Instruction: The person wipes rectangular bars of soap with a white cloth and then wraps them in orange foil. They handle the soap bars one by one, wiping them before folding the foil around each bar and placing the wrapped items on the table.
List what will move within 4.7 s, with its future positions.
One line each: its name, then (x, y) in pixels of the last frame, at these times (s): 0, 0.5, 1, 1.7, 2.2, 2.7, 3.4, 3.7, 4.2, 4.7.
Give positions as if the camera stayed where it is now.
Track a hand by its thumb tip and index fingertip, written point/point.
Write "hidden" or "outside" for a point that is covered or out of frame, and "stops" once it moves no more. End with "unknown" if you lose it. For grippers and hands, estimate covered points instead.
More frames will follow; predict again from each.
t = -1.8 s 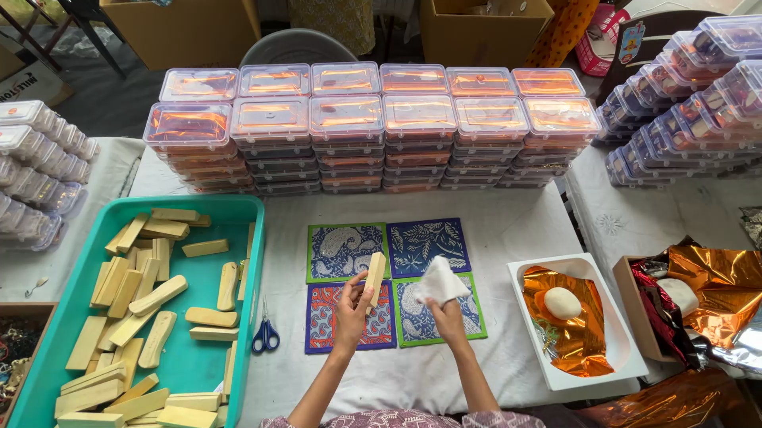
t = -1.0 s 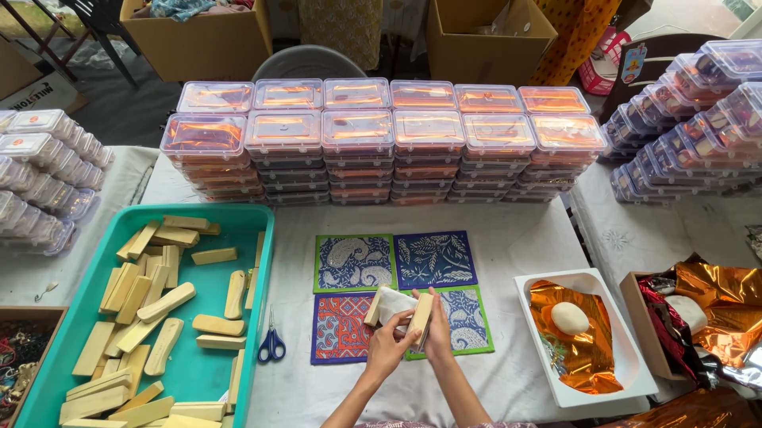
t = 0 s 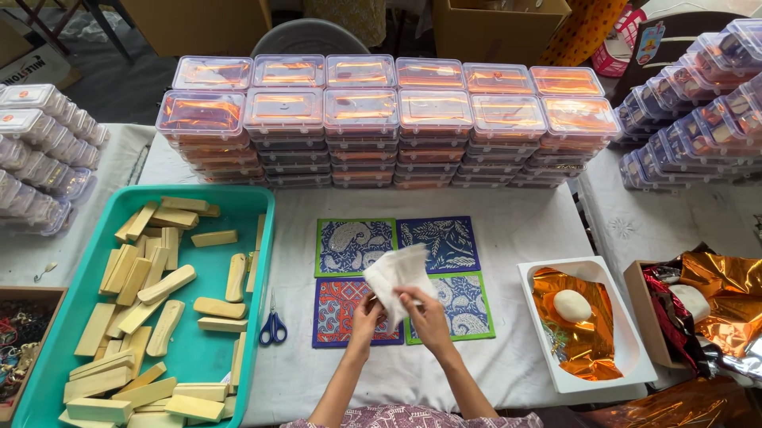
white cloth: (399, 278) (406, 273) (411, 279) (398, 295) (422, 294) (402, 286) (402, 308) (404, 307) (414, 295) (411, 281)
pale yellow rectangular soap bar: (416, 305) (414, 304) (420, 312) (394, 301) (396, 284) (401, 309) (389, 294) (394, 303) (395, 296) (405, 295)
left hand: (379, 301)/(379, 290) (413, 309)/(406, 293) (423, 335)/(419, 311) (388, 297)/(388, 280) (387, 299)/(381, 290) (408, 313)/(401, 299) (403, 320)/(374, 265) (390, 297)/(384, 280) (380, 302)/(382, 299) (389, 299)/(391, 301)
right hand: (397, 300)/(391, 291) (431, 279)/(425, 264) (436, 281)/(415, 276) (404, 290)/(395, 289) (435, 284)/(418, 277) (413, 289)/(410, 276) (405, 292)/(394, 291) (416, 287)/(402, 290) (437, 286)/(417, 279) (431, 283)/(414, 278)

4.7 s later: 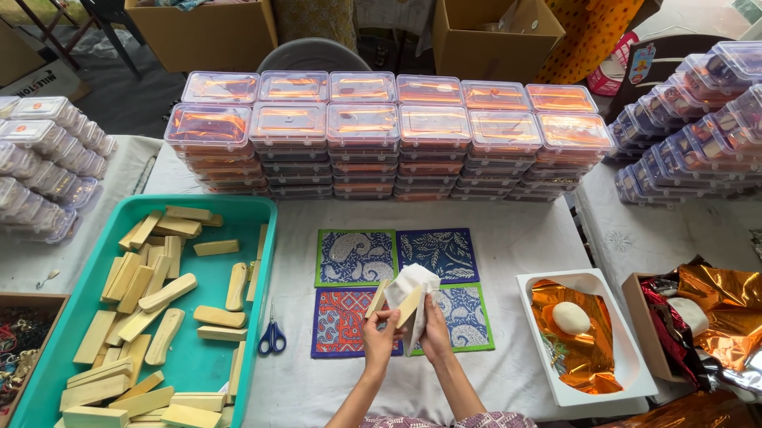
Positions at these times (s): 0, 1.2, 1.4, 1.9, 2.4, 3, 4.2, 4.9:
white cloth: (414, 292) (403, 310) (419, 317) (423, 302) (418, 290) (445, 291) (408, 313) (428, 298)
pale yellow rectangular soap bar: (408, 307) (396, 293) (408, 303) (429, 323) (412, 291) (416, 300) hidden hidden
pale yellow rectangular soap bar: (376, 300) (376, 300) (376, 300) (376, 300) (378, 301) (370, 291) (399, 311) (429, 322)
left hand: (392, 310)/(394, 312) (405, 322)/(381, 280) (401, 308)/(392, 283) (429, 346)/(424, 326) (397, 325)/(361, 293) (369, 307)/(361, 292) (402, 316)/(388, 282) (425, 344)/(418, 331)
right hand: (434, 295)/(417, 290) (408, 302)/(401, 296) (422, 298)/(411, 299) (435, 302)/(421, 302) (419, 300)/(413, 295) (458, 290)/(447, 289) (408, 305)/(400, 303) (446, 298)/(429, 294)

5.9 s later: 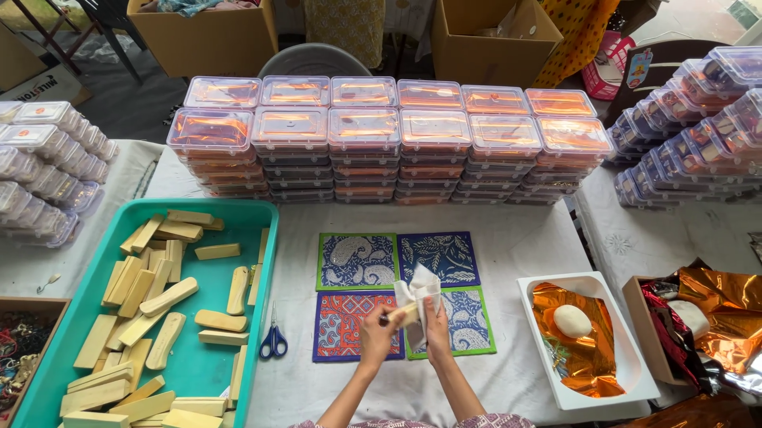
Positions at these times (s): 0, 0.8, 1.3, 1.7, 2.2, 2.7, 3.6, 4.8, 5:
white cloth: (419, 295) (411, 315) (408, 308) (410, 301) (419, 300) (417, 291) (416, 293) (428, 290) (402, 287)
pale yellow rectangular soap bar: (402, 316) (400, 304) (406, 305) (403, 311) (390, 301) (385, 306) (397, 303) stops
left hand: (399, 311)/(395, 312) (401, 312)/(382, 280) (423, 335)/(398, 293) (414, 337)/(396, 294) (399, 326)/(387, 297) (393, 327)/(378, 299) (405, 322)/(394, 297) (409, 310)/(398, 288) (411, 301)/(406, 289)
right hand: (430, 298)/(422, 291) (419, 302)/(409, 302) (419, 304)/(408, 300) (413, 309)/(407, 303) (417, 317)/(418, 301) (407, 306)/(408, 283) (415, 306)/(410, 279) (437, 278)/(436, 275) (419, 288)/(404, 288)

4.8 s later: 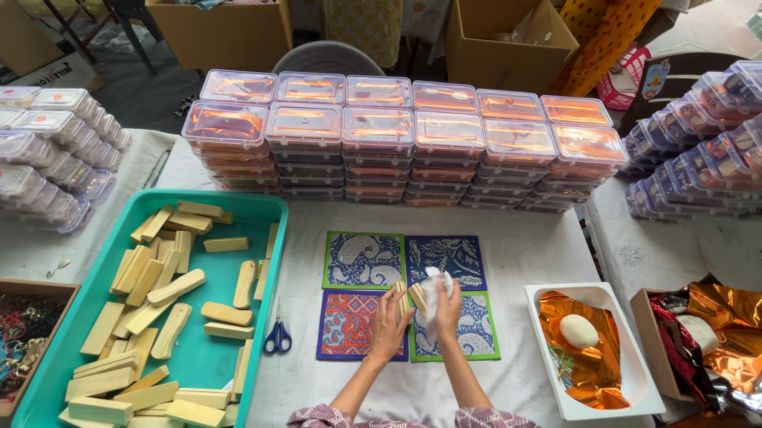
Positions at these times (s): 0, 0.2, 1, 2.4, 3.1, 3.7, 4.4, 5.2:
white cloth: (435, 292) (408, 288) (299, 303) (296, 309) stops
pale yellow rectangular soap bar: (418, 297) (418, 297) (417, 295) (436, 298) (422, 301) (425, 297) (423, 298) (413, 309)
left hand: (414, 311)/(404, 289) (417, 302)/(413, 290) (306, 306)/(296, 292) (395, 320)/(392, 300) (410, 310)/(404, 292) (419, 316)/(408, 289) (418, 315)/(407, 289) (403, 316)/(405, 291)
right hand: (444, 281)/(442, 278) (425, 290)/(409, 289) (418, 315)/(421, 291) (434, 300)/(444, 283) (427, 295)/(434, 283) (420, 296)/(426, 282) (418, 297)/(426, 282) (431, 318)/(428, 297)

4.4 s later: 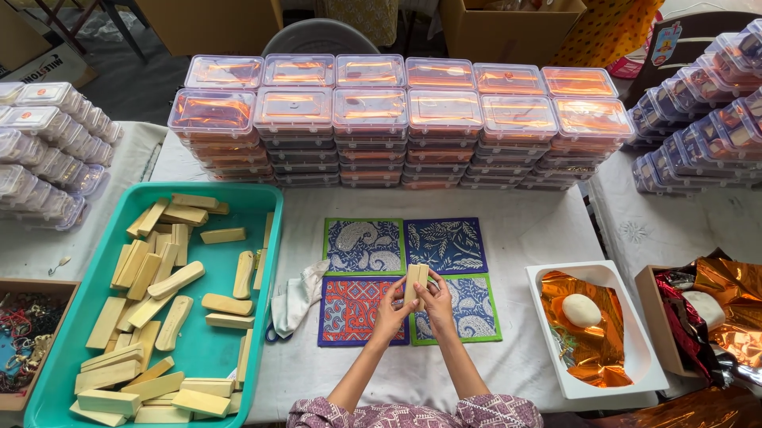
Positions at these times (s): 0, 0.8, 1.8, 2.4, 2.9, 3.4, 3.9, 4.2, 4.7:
left hand: (418, 301)/(406, 275) (403, 302)/(404, 277) stops
right hand: (417, 283)/(426, 267) (431, 304)/(428, 283) (433, 299)/(429, 279) (432, 301)/(429, 280) (430, 299)/(429, 279) stops

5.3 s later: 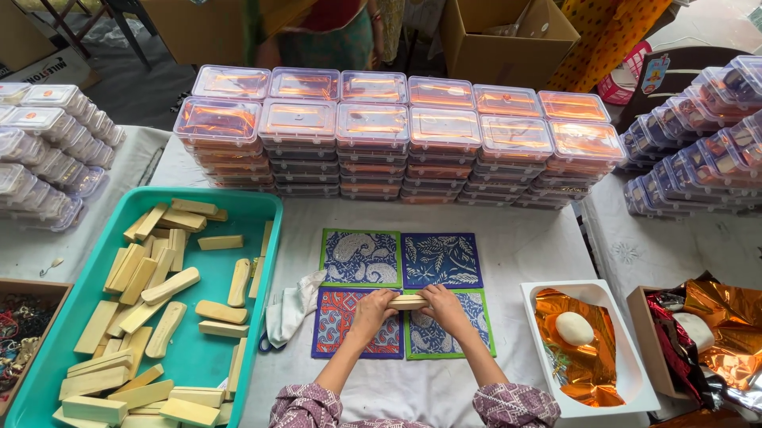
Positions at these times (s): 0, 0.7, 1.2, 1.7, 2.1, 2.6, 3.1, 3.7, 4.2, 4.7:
left hand: (397, 313)/(398, 294) (397, 315)/(398, 296) (397, 317)/(392, 284) (393, 318)/(373, 296) (393, 319)/(378, 298) (393, 319)/(379, 298) (391, 318)/(379, 299) (391, 319)/(379, 300) (389, 318)/(379, 301) (467, 307)/(467, 292)
right hand: (421, 313)/(418, 293) (420, 315)/(417, 295) (441, 314)/(456, 284) outside (562, 356)/(565, 352) (564, 360)/(570, 354) (541, 314)/(549, 307) (553, 313)/(552, 303) (554, 323)/(584, 308) (590, 323)/(590, 319)

